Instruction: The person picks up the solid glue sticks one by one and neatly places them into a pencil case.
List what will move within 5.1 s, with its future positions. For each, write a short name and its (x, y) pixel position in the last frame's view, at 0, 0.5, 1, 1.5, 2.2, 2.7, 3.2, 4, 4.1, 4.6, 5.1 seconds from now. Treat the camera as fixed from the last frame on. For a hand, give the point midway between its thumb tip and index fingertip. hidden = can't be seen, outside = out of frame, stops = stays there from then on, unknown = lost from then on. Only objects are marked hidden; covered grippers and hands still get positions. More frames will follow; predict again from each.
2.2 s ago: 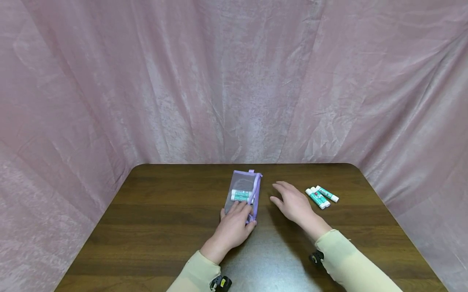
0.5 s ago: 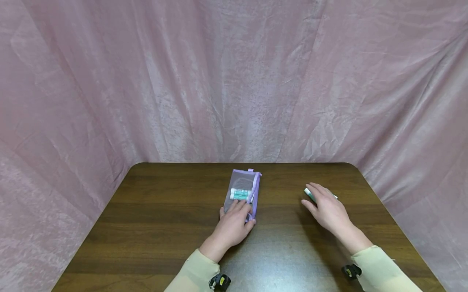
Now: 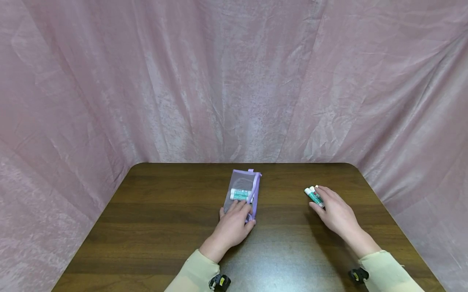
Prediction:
right hand: (310, 195) (316, 199) (318, 203) (317, 206) (316, 205) (315, 205) (314, 205) (313, 206) (313, 206) (314, 203) (312, 201)

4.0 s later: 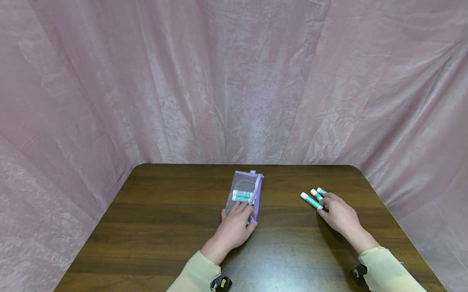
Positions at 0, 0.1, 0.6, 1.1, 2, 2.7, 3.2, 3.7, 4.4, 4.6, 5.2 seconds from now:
green and white glue stick: (312, 201) (311, 201) (311, 200) (309, 199) (299, 194) (287, 192) (278, 191) (271, 190) (263, 189) (261, 190) (257, 189)
right hand: (315, 208) (315, 208) (316, 205) (314, 203) (305, 198) (292, 195) (283, 193) (276, 192) (268, 191) (266, 191) (262, 191)

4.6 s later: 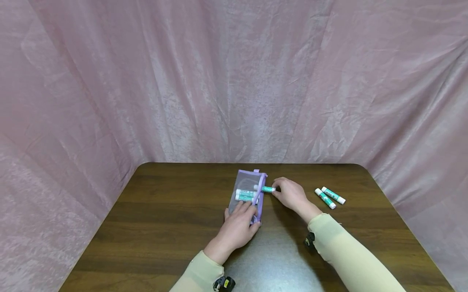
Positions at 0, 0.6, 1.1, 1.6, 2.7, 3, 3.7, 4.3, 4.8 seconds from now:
green and white glue stick: (265, 189) (260, 189) (259, 189) (259, 190) (251, 189) stops
right hand: (270, 191) (265, 191) (265, 190) (265, 190) (258, 189) (258, 188) (258, 187) (259, 187) (265, 187)

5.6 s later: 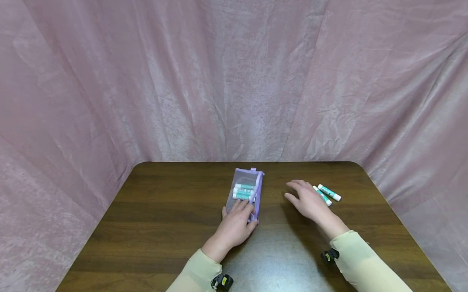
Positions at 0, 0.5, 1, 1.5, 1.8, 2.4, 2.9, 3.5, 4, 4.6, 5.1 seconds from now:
right hand: (283, 189) (303, 193) (319, 197) (325, 201) (328, 202) (331, 199) (332, 194) (332, 194) (331, 196) stops

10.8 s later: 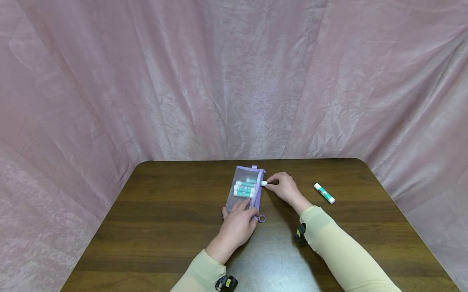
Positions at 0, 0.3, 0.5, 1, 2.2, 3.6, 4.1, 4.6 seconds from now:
green and white glue stick: (257, 182) (254, 182) (252, 181) (250, 181) (246, 180) stops
right hand: (265, 183) (261, 183) (260, 183) (258, 182) (257, 182) (267, 178) (274, 180) (289, 184)

